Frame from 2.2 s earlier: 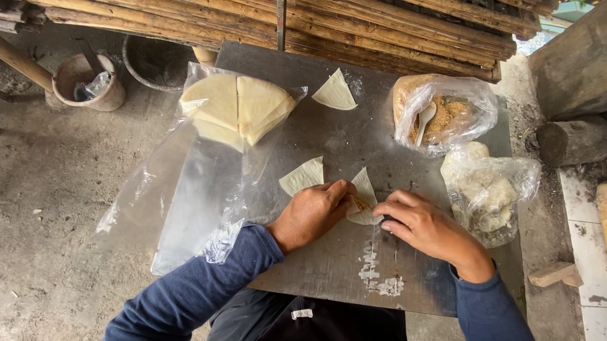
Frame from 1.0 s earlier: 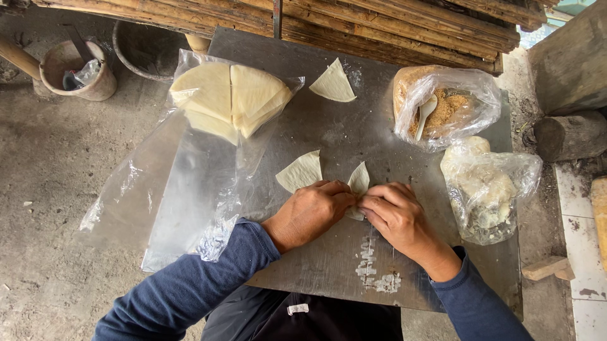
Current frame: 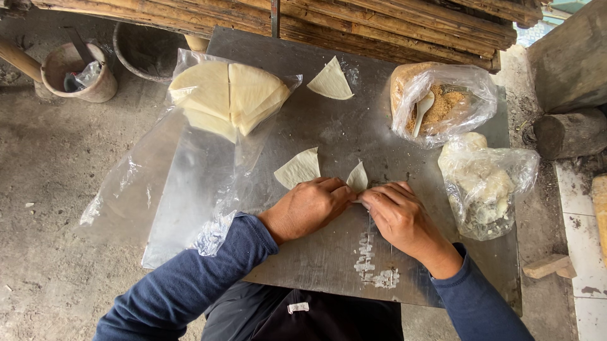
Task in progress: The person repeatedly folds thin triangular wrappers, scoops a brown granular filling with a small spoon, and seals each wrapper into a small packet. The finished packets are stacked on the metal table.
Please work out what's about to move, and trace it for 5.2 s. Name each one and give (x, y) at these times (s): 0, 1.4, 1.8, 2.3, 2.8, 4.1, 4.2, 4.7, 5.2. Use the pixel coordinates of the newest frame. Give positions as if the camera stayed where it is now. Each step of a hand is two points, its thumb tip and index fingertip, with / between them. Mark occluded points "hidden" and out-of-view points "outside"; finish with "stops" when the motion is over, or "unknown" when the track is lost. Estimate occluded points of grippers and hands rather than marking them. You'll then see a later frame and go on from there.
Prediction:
thin triangular pastry wrapper: (358, 186) (356, 176) (357, 176) (356, 174) (358, 174) (356, 154) (356, 154) (372, 156) (306, 267)
thin triangular pastry wrapper: (299, 168) (299, 168) (299, 168) (299, 168) (299, 168) (299, 168) (299, 168) (299, 168) (294, 191)
left hand: (349, 205)/(348, 193) (346, 191)/(341, 184) (348, 187)/(347, 177) (347, 183)/(345, 173) (346, 177)/(345, 169) (333, 159)/(344, 145) (329, 154)/(340, 141) (298, 136)/(286, 130) (293, 163)/(284, 154)
right hand: (367, 203)/(364, 197) (356, 197)/(360, 193) (356, 197)/(360, 187) (357, 191)/(361, 184) (360, 184)/(362, 179) (364, 160)/(364, 151) (363, 159)/(364, 151) (381, 166)/(381, 159) (314, 266)/(316, 258)

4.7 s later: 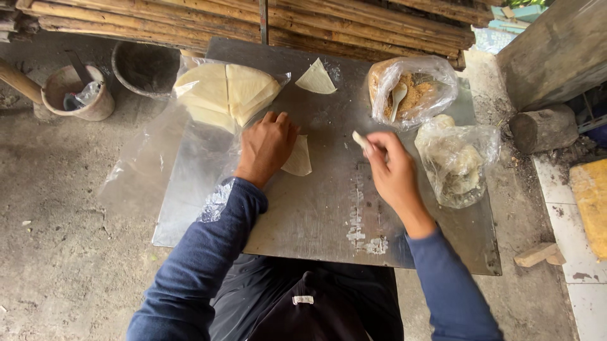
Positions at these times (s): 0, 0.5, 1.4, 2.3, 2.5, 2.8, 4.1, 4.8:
thin triangular pastry wrapper: (361, 141) (309, 256) hidden hidden hidden hidden hidden hidden
thin triangular pastry wrapper: (298, 157) (299, 158) (346, 161) (338, 164) (337, 166) stops
small white plastic spoon: (397, 99) (397, 99) (397, 99) (408, 106) (409, 109) (406, 115) (351, 170) (357, 164)
left hand: (297, 128)/(286, 124) (293, 154)/(285, 147) (339, 153)/(337, 141) (327, 164)/(322, 153) (325, 167)/(320, 155) (321, 169)/(318, 156) (314, 167)/(314, 158) (313, 167)/(314, 160)
right hand: (369, 149)/(369, 143) (317, 254)/(318, 247) (344, 300)/(337, 284) (403, 125)/(405, 120) (421, 123)/(423, 118) (420, 126)/(420, 122) (379, 181)/(376, 172) (385, 181)/(387, 172)

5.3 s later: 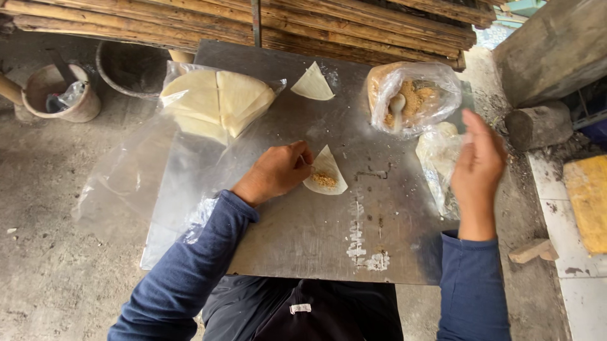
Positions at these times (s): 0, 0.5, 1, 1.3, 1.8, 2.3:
right hand: (468, 138)/(462, 118) (482, 216)/(472, 199) (467, 213)/(452, 201) (391, 185)/(373, 178) (354, 173)/(326, 156) (366, 182)/(338, 163)

